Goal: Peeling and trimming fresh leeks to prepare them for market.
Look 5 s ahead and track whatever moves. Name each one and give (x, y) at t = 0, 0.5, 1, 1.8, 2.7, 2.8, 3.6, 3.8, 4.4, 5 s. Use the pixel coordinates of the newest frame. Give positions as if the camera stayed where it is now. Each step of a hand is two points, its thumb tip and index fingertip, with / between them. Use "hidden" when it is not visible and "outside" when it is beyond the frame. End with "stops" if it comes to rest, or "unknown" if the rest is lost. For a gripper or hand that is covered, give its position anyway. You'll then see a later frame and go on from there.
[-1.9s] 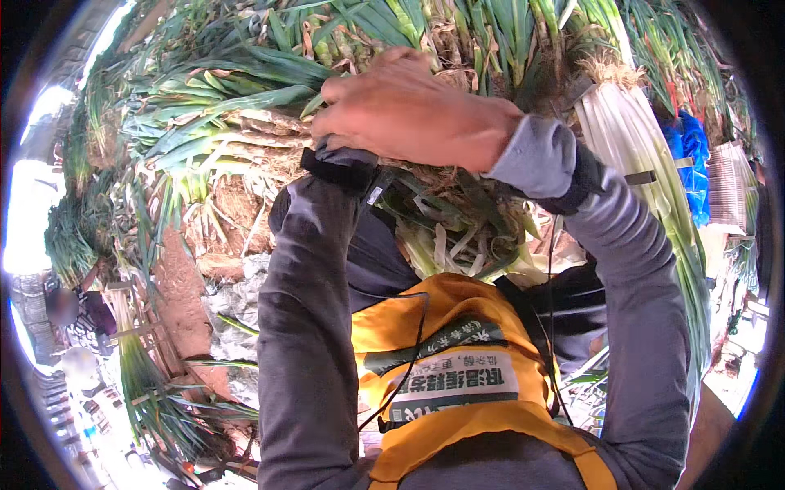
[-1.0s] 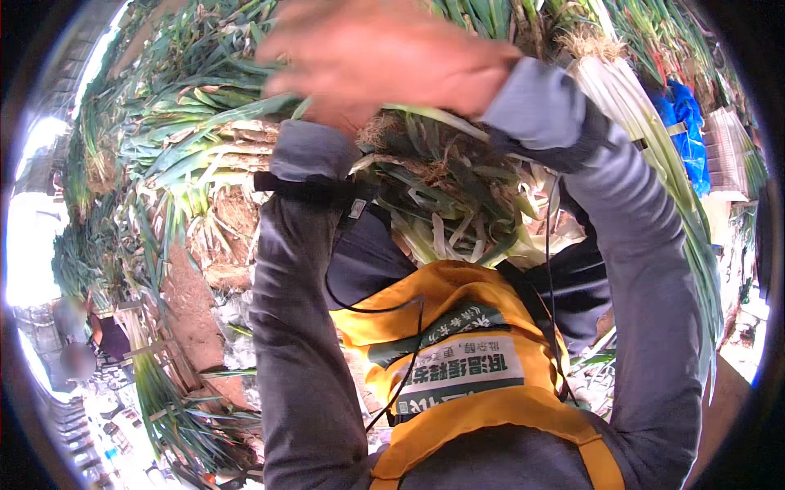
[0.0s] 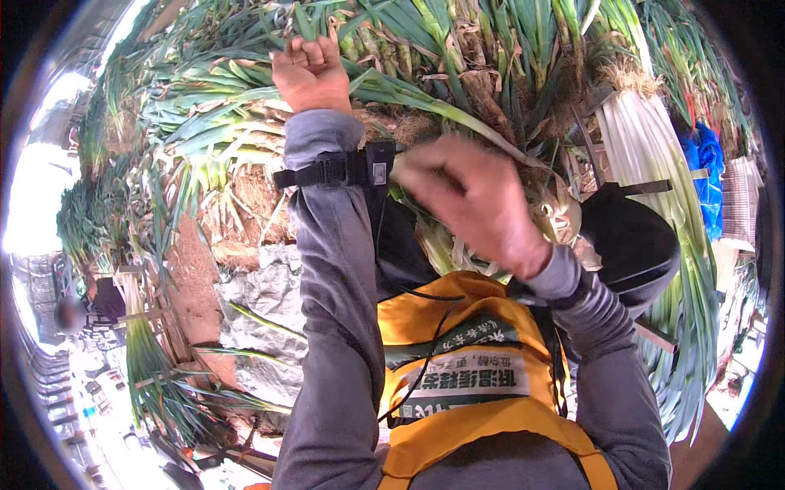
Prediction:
left hand: (270, 55)/(291, 44) (264, 54)/(287, 45) (287, 36)/(301, 33) (368, 34)/(376, 37) (436, 115)/(434, 110) (441, 119)/(439, 114) (422, 101)/(422, 100) (421, 101)/(418, 100) (365, 43)/(372, 48) (345, 39)/(350, 39)
right hand: (407, 176)/(414, 160) (378, 221)/(377, 203) (384, 222)/(384, 207) (401, 140)/(406, 122) (398, 174)/(398, 147) (403, 173)/(405, 149) (395, 213)/(399, 205) (382, 231)/(385, 224) (391, 201)/(388, 204) (379, 201)/(380, 208)

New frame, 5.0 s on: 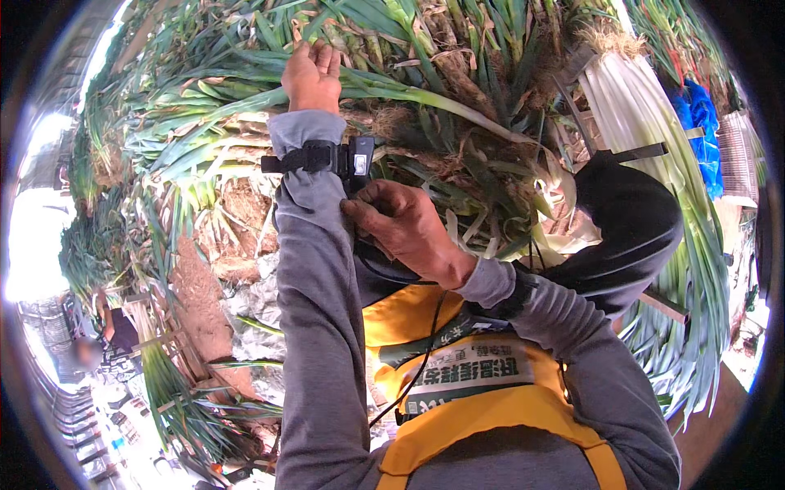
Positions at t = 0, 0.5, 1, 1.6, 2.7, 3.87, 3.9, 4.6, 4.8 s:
long leek with green leaves and roots: (399, 92) (399, 92) (399, 92) (399, 92) (399, 92) (399, 92) (399, 92) (399, 92) (387, 76)
left hand: (302, 44)/(307, 42) (293, 38)/(302, 37) (320, 39)/(327, 40) (302, 30)/(318, 31) (452, 111)/(447, 87) (350, 9)/(364, 7) (350, 10)/(362, 8) (200, 19)/outside (183, 35)/outside
right hand: (350, 208)/(354, 214) (353, 237)/(358, 234) (365, 141)/(372, 129) (429, 98)/(438, 94) (399, 144)/(383, 118) (492, 92)/(500, 89) (494, 102)/(504, 98) (443, 106)/(443, 98) (474, 120)/(477, 106)

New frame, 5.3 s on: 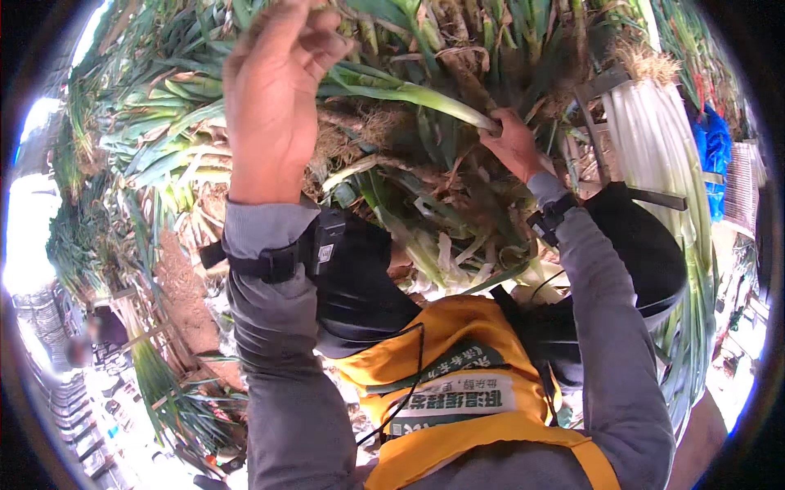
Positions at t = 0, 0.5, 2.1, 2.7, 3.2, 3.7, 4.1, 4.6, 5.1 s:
long leek with green leaves and roots: (399, 91) (417, 25) (276, 26) (236, 70) (263, 62) (328, 63) (262, 53) (326, 33) (300, 24)
outer leek leaf with white sheath: hidden hidden (456, 92) (428, 157) (430, 156) (479, 226) (601, 222) hidden hidden
left hand: outside (376, 34)/(396, 31) (243, 1)/(233, 1) (208, 58)/(199, 61) (247, 54)/(217, 63) (275, 35)/(285, 44) (217, 34)/(214, 32) outside outside
right hand: (482, 132)/(493, 115) (564, 91)/(577, 63) (461, 89)/(452, 88) (499, 144)/(506, 120) (418, 197)/(410, 157) (500, 273)/(498, 266) (624, 199)/(632, 181) (348, 33)/(375, 21) (518, 82)/(497, 56)

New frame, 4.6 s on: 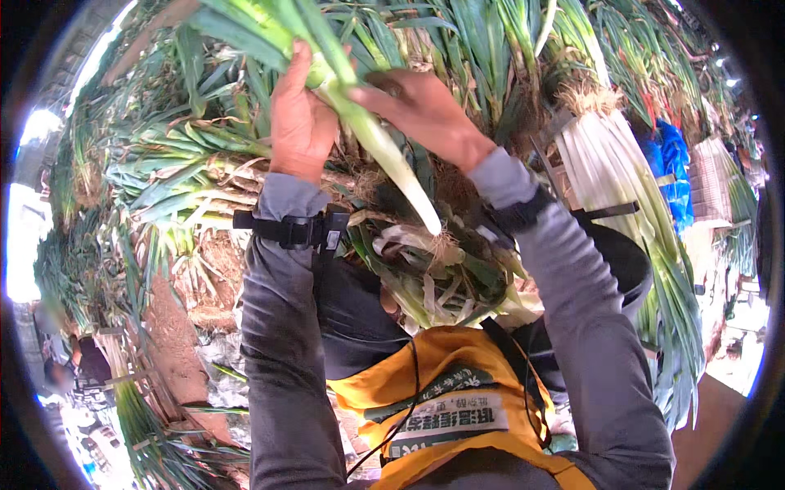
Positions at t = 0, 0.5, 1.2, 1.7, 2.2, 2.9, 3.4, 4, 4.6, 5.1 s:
long leek with green leaves and roots: (343, 98) (317, 89) (236, 137) (266, 120) (333, 71) (401, 83) (396, 99) (309, 90) (240, 99) (490, 56)
outer leek leaf with pale green sheath: hidden (462, 135) (505, 243) (453, 266) (453, 266) (453, 266) (453, 266) hidden hidden hidden
left hand: (293, 46)/(318, 38) (273, 48)/(290, 46) (209, 126)/(183, 138) (245, 113)/(228, 113) (288, 57)/(288, 56) (381, 71)/(384, 66) (378, 67)/(387, 60) (271, 53)/(286, 49) (207, 103)/(207, 95) (426, 57)/(443, 42)
right hand: (364, 99)/(377, 91) (480, 133)/(465, 116) (524, 255)/(526, 245) (409, 183)/(400, 175) (479, 105)/(453, 110) (434, 84)/(420, 89) (394, 55)/(399, 64) (468, 161)/(459, 155) (430, 227)/(429, 209) (496, 68)/(511, 41)

